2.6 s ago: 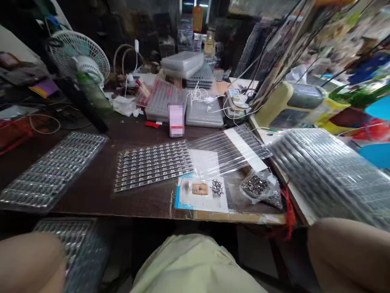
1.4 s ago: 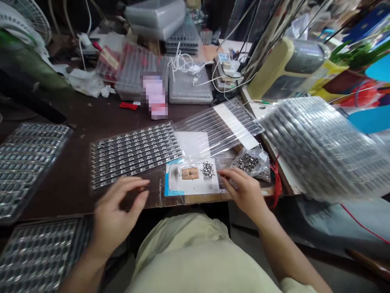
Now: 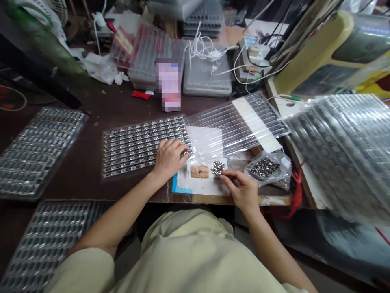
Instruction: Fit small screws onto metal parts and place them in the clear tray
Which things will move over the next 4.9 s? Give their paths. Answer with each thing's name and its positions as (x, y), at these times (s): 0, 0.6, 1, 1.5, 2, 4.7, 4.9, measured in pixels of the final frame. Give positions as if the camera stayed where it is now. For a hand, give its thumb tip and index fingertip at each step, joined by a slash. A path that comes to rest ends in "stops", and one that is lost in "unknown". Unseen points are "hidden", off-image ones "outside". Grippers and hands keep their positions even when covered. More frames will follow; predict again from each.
empty clear ribbed tray: (238, 128) (238, 128) (238, 128) (238, 128) (238, 128) (138, 142) (153, 145)
left hand: (190, 153)/(188, 151) (186, 173)/(190, 170) (187, 171)/(189, 168) (109, 129)/(111, 126) (125, 130)/(126, 127) (81, 151)/(93, 151) (89, 146)/(100, 143)
right hand: (222, 176)/(222, 174) (203, 172)/(200, 168) (234, 151)/(223, 139) (229, 149)/(219, 137) (229, 156)/(221, 141) (194, 133)/(191, 133) (208, 121)/(198, 129)

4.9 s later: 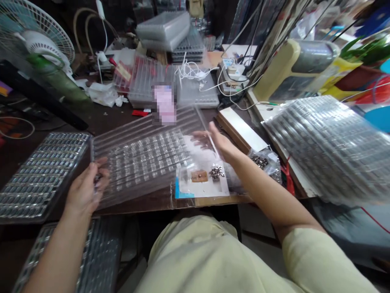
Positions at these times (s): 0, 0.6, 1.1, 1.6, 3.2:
empty clear ribbed tray: (155, 155) (242, 117) (219, 140) stops
stack of clear ribbed trays: (163, 30) (163, 30) (163, 30) (163, 30) (160, 15)
left hand: (101, 160)/(108, 157) (188, 161)/(188, 150) (188, 157)/(189, 153) (194, 160)/(195, 160) (126, 86)/(129, 75)
right hand: (201, 129)/(193, 137) (271, 117)/(274, 112) (271, 129)/(294, 109) (210, 155)/(205, 152) (162, 34)/(160, 16)

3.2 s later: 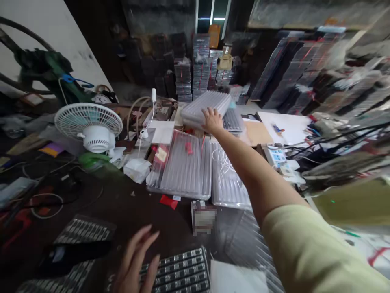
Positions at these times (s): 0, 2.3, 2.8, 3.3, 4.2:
stack of clear ribbed trays: (205, 110) (217, 110) stops
right hand: (204, 126)/(205, 112) (224, 129)/(229, 120) (225, 130)/(230, 120) (207, 117)/(207, 108) (198, 113)/(198, 112)

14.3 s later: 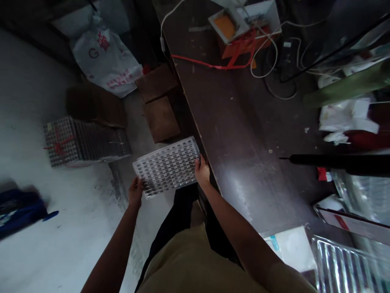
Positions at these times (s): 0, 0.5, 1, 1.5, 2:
clear tray filled with metal parts: (169, 167) (178, 165) (190, 163) (184, 166) (184, 166)
empty clear ribbed tray: (350, 269) (350, 269) (350, 269) outside (258, 187)
clear ribbed tray lid: (169, 166) (178, 165) (190, 163) (184, 165) (184, 165)

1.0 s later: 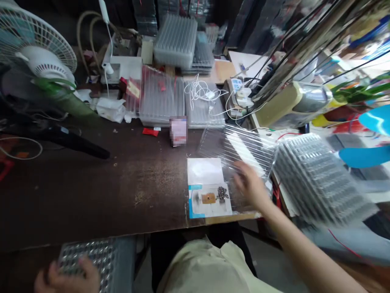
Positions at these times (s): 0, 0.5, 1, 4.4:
clear tray filled with metal parts: (88, 265) (80, 281) stops
empty clear ribbed tray: (239, 149) (238, 145) (156, 189) (177, 207)
clear ribbed tray lid: (88, 264) (80, 280) stops
left hand: (104, 259)/(63, 260) (206, 145)/(205, 139) (126, 220)/(118, 212) (202, 174)/(198, 162)
right hand: (234, 173)/(232, 163) (268, 169)/(283, 158) (192, 182)/(192, 172) (263, 146)/(260, 138)

